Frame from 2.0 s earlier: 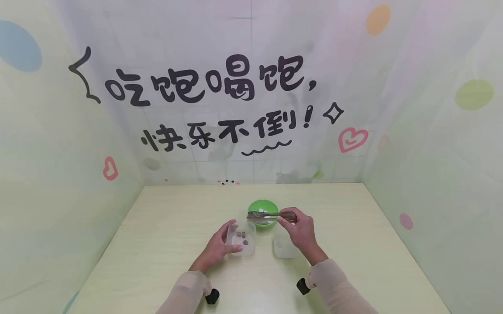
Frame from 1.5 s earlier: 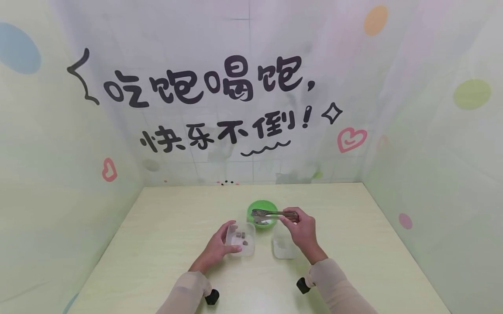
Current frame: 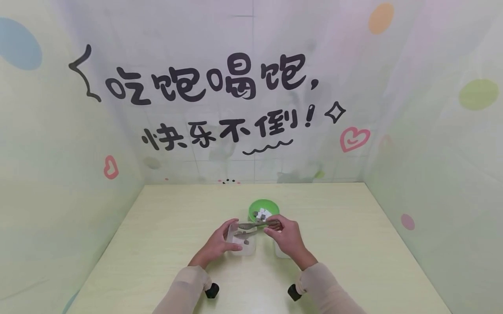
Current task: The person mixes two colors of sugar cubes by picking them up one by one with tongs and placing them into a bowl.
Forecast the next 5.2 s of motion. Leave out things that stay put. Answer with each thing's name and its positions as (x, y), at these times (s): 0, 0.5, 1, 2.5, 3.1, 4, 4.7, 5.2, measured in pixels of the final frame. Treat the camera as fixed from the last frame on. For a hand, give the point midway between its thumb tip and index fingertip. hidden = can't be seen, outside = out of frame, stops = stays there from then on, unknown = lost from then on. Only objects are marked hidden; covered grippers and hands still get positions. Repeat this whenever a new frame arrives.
metal tongs: (258, 226) (256, 229) (254, 231) (257, 226) (271, 216) (282, 212) (276, 216) (265, 222)
gray-brown sugar cube: hidden hidden hidden (239, 230) (250, 218) hidden hidden hidden
right hand: (258, 225) (254, 227) (251, 229) (254, 226) (274, 215) (285, 211) (279, 214) (267, 221)

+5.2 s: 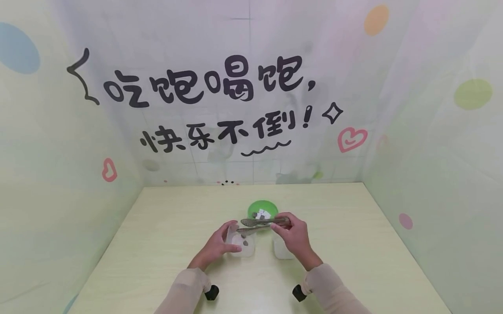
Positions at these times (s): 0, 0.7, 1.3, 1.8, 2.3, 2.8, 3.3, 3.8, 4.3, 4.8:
metal tongs: (263, 223) (258, 228) (255, 231) (255, 230) (255, 230) (255, 230) (254, 230) (258, 226) (263, 221) (269, 216)
gray-brown sugar cube: (244, 236) hidden hidden hidden hidden (241, 236) (239, 236) (240, 232) (243, 225) (249, 218)
right hand: (266, 222) (257, 225) (253, 228) (252, 228) (252, 228) (250, 229) (251, 228) (256, 225) (263, 219) (271, 214)

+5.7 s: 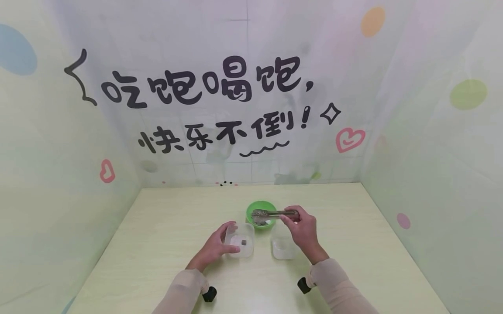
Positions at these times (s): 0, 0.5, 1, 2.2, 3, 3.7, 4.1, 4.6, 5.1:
metal tongs: (275, 214) (267, 219) (258, 226) stops
right hand: (276, 213) (269, 218) (258, 225) (250, 231) (255, 225) (251, 228) (249, 229) (248, 230) (252, 227)

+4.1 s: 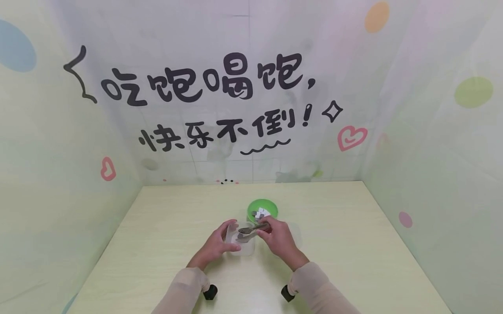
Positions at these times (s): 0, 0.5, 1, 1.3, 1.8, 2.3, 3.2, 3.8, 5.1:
metal tongs: (254, 229) (254, 230) (256, 228) (259, 224) (267, 219) (272, 215) (278, 213) (286, 214) (303, 218)
gray-brown sugar cube: hidden (240, 237) (240, 233) (241, 229) (246, 222) (251, 215) hidden hidden hidden
right hand: (250, 228) (249, 229) (253, 226) (259, 224) (268, 218) (274, 214) (280, 212) (288, 214) (302, 220)

